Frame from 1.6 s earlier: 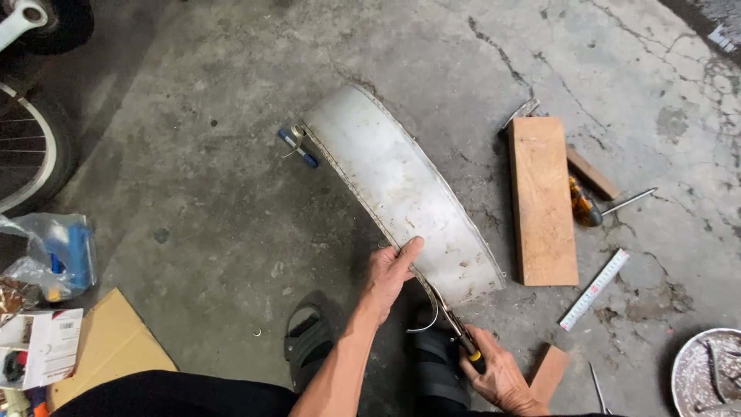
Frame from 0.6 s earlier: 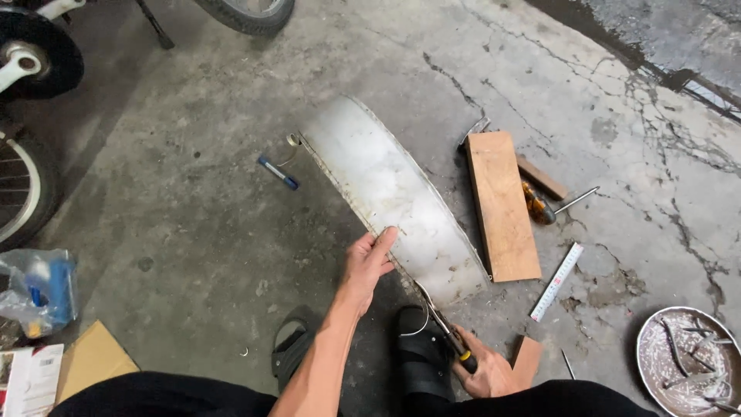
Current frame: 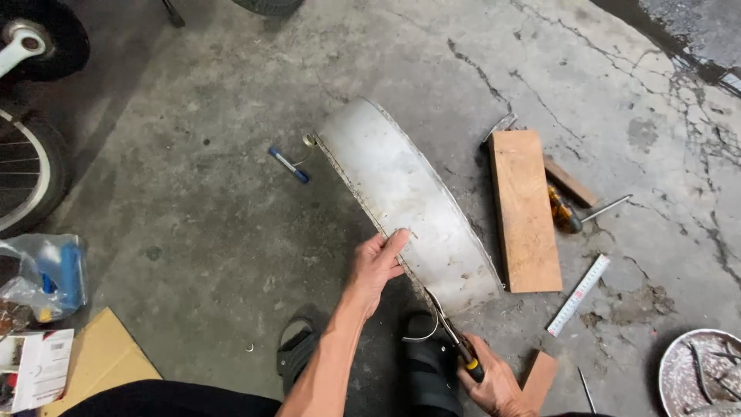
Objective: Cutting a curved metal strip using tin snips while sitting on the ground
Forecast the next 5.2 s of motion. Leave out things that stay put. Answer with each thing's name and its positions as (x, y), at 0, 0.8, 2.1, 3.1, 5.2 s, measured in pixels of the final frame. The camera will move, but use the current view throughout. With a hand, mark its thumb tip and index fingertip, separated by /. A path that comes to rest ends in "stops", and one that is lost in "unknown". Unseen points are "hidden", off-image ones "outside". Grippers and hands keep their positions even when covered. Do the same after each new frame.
curved silver metal strip: (410, 200) (426, 223) (404, 203) (398, 217) (431, 224)
tin snips with yellow and black handles: (453, 334) (463, 346) (469, 333) (470, 341) hidden
left hand: (406, 237)/(412, 242) (410, 253)/(416, 258) (390, 240)/(396, 245) (382, 239)/(392, 245) (446, 263)/(426, 197)
right hand: (464, 371)/(464, 336) (472, 389)/(471, 351) (482, 377)/(478, 335) (492, 388)/(480, 348) unknown

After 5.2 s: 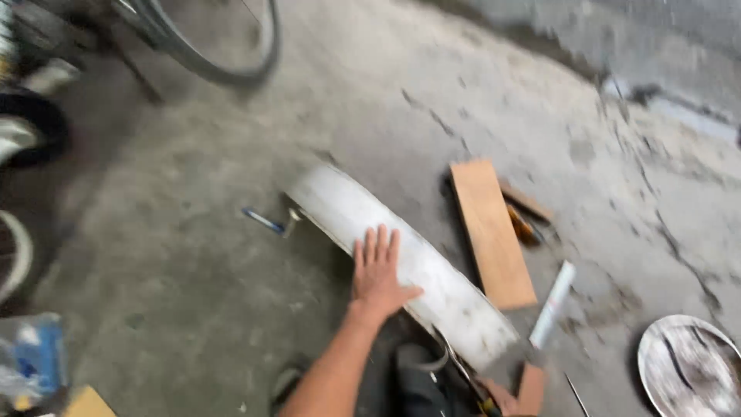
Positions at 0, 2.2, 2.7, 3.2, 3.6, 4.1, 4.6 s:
curved silver metal strip: (403, 262) (388, 239) (386, 247) (384, 249) (388, 246) (404, 243) (405, 239)
tin snips with yellow and black handles: hidden (484, 415) (487, 416) (463, 395) (456, 387) (450, 387) (451, 380)
left hand: (422, 297)/(394, 238) (414, 306)/(421, 309) (402, 309)/(407, 308) (400, 308)/(409, 310) (404, 311)/(411, 319) (409, 312)/(409, 333) (411, 308)/(414, 318)

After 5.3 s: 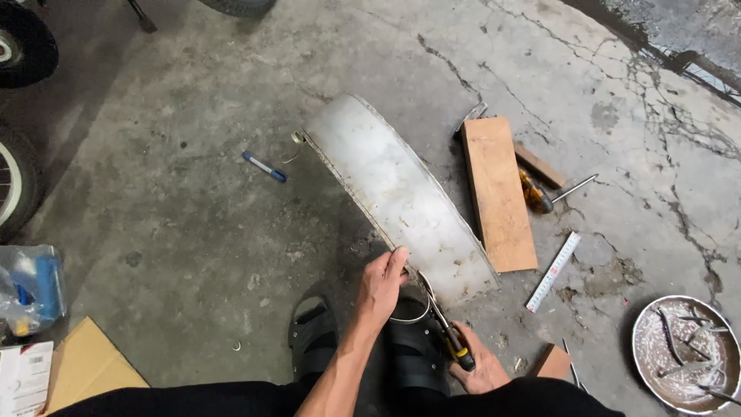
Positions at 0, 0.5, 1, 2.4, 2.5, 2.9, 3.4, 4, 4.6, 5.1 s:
curved silver metal strip: (399, 197) (406, 195) (422, 196) (427, 190) (429, 186) (431, 200) (479, 193) (490, 180) (485, 179) (481, 181)
tin snips with yellow and black handles: (446, 328) (447, 328) (448, 333) (454, 336) (455, 333) (455, 345) (470, 324) (476, 322) (480, 330) (479, 328)
left hand: (404, 252)/(410, 266) (401, 221)/(406, 228) (410, 234)/(415, 239) (416, 231)/(415, 243) (414, 232)/(413, 243) (417, 220)/(422, 223) (462, 209)/(467, 214) (483, 193)/(483, 196) (490, 191)/(460, 205) (483, 195)/(458, 204)
right hand: (456, 370)/(453, 324) (461, 368)/(450, 321) (457, 378)/(455, 328) (461, 373)/(460, 335) (461, 375)/(462, 336) (459, 386)/(458, 351) (469, 363)/(472, 333) (484, 364)/(485, 332) (487, 372)/(487, 329) (483, 368)/(482, 322)

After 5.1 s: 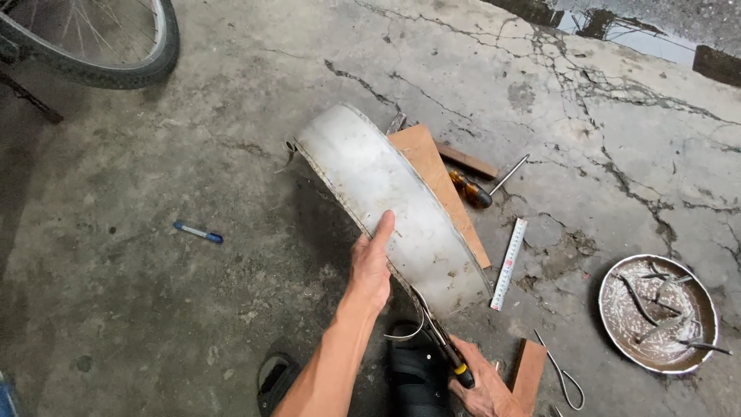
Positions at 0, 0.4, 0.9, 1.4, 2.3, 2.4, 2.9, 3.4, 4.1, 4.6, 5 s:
curved silver metal strip: (396, 205) (397, 202) (398, 206) (391, 211) (378, 213) (374, 218) (370, 224) (368, 224) (368, 219) (380, 226) (381, 227)
tin snips with yellow and black handles: (445, 344) (442, 347) (442, 344) (441, 347) (443, 352) (441, 354) (436, 354) (441, 360) (436, 357) (444, 359) (442, 359)
left hand: (393, 223)/(386, 229) (399, 230)/(394, 234) (401, 237)/(396, 236) (391, 239)/(395, 237) (385, 253)/(396, 248) (380, 252)/(391, 250) (370, 251)/(379, 247) (378, 269)/(393, 263) (372, 258)/(385, 249) (377, 266)/(394, 260) (381, 263)/(395, 256)

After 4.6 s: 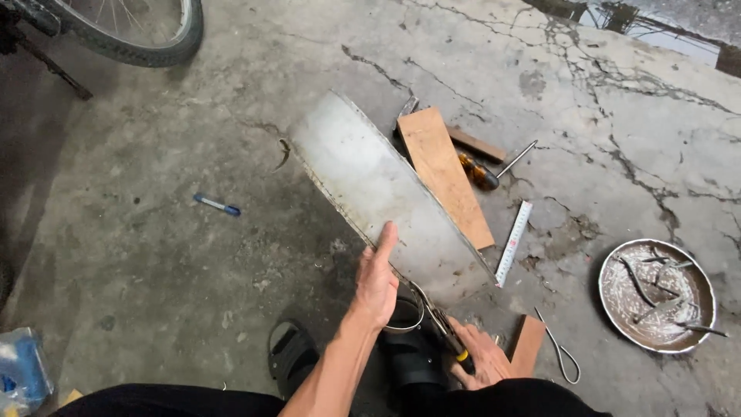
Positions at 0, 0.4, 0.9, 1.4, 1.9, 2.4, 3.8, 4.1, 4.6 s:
left hand: (387, 234)/(404, 233) (391, 232)/(405, 230) (396, 225)/(409, 237) (393, 225)/(405, 232) (392, 240)/(405, 239) (395, 238)/(409, 237) (362, 180)/(369, 181) (373, 188)/(381, 186) (376, 188)/(384, 190)

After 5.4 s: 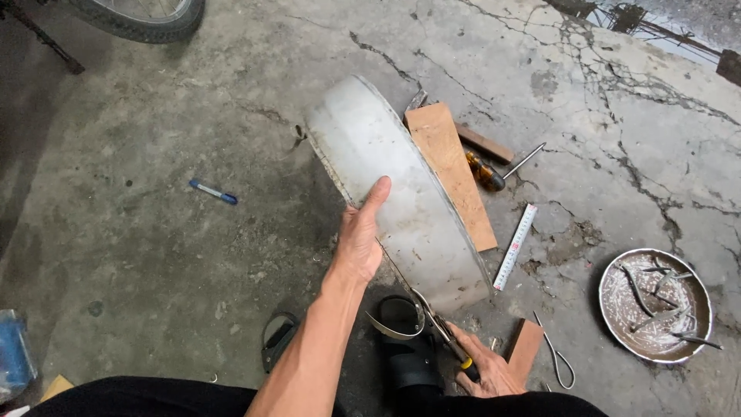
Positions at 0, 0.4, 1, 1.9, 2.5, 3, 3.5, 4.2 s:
curved silver metal strip: (399, 190) (408, 187) (404, 188) (407, 190) (405, 189) (408, 190) (415, 180) (422, 177)
left hand: (387, 192)/(390, 202) (399, 189)/(403, 193) (394, 188)/(400, 192) (394, 191)/(399, 188) (397, 197)/(403, 199) (395, 197)/(398, 190) (413, 203)/(420, 203) (420, 198)/(424, 209)
right hand: (463, 379)/(450, 326) (466, 379)/(453, 324) (451, 363)/(454, 324) (451, 363)/(451, 336) (452, 366)/(454, 328) (451, 359)/(452, 336) (451, 365)/(459, 326) (451, 356)/(453, 329)

